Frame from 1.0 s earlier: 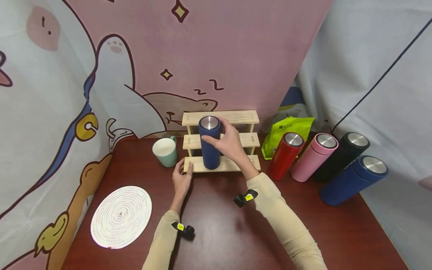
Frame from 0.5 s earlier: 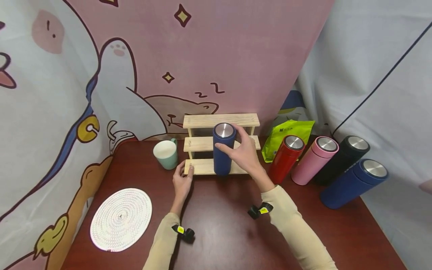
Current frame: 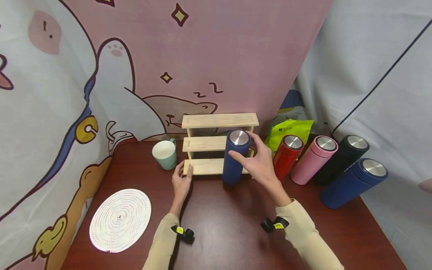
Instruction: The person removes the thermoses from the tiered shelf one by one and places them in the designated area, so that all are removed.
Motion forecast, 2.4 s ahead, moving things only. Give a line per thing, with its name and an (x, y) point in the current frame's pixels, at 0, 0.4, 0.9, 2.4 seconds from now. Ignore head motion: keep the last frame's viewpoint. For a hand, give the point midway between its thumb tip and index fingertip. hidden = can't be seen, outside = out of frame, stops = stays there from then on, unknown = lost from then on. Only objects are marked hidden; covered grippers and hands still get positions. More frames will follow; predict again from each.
dark blue thermos with silver lid: (235, 158) (249, 162) (272, 173) (319, 184)
right hand: (241, 142) (259, 148) (283, 159) (339, 170)

